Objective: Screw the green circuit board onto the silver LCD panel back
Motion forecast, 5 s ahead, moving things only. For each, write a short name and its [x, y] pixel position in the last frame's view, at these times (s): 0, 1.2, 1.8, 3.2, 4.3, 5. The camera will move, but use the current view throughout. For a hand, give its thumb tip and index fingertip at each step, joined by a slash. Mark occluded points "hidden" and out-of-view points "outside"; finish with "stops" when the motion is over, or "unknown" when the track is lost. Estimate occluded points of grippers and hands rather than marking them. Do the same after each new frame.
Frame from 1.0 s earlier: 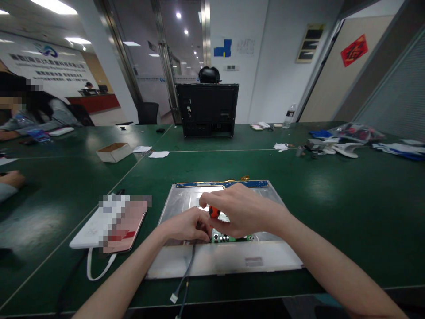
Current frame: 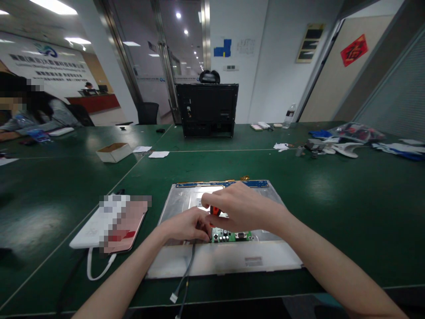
right hand: [210, 218]/[209, 212] [211, 221]/[208, 215] [217, 226]/[209, 218] [212, 226]/[208, 215] [211, 221]/[210, 214] [212, 222]/[211, 216]

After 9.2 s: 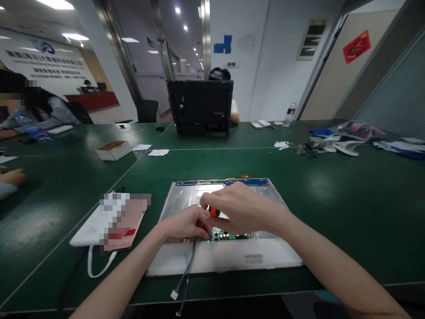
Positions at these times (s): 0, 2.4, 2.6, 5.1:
orange-handled screwdriver: [214, 213] [226, 196] stops
right hand: [209, 221]/[209, 213] [219, 206]/[220, 195] stops

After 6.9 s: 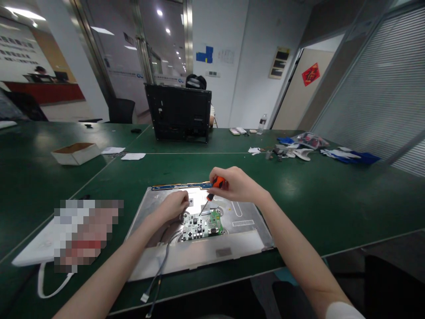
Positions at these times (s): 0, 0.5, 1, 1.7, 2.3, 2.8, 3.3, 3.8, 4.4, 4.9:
orange-handled screwdriver: [214, 189] [236, 181] [235, 183] [235, 183] [235, 183] [236, 179] [229, 175] [235, 184] [231, 189] [230, 190]
left hand: [188, 203]/[187, 204] [215, 203]/[217, 204] [219, 209]/[219, 211] stops
right hand: [211, 192]/[213, 185] [240, 174]/[241, 177] [238, 177]/[240, 179] [238, 178]/[240, 180] [239, 177]/[240, 180] [241, 175]/[244, 175] [234, 164]/[235, 169] [236, 172]/[239, 172] [228, 184]/[230, 176] [227, 184]/[229, 176]

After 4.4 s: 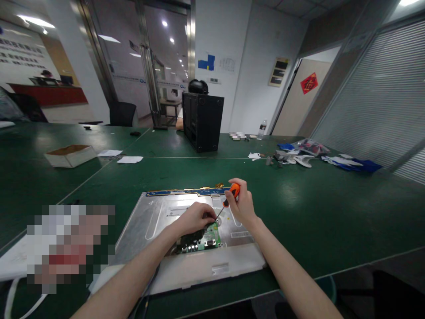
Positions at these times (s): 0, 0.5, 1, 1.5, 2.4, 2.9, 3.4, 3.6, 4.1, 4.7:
orange-handled screwdriver: [230, 198] [229, 198] [229, 198] [227, 199] [225, 200] [224, 199] [223, 197] stops
right hand: [226, 191]/[229, 182] [225, 192]/[228, 183] [226, 192]/[229, 183] [223, 195]/[229, 185] [222, 199]/[223, 187] stops

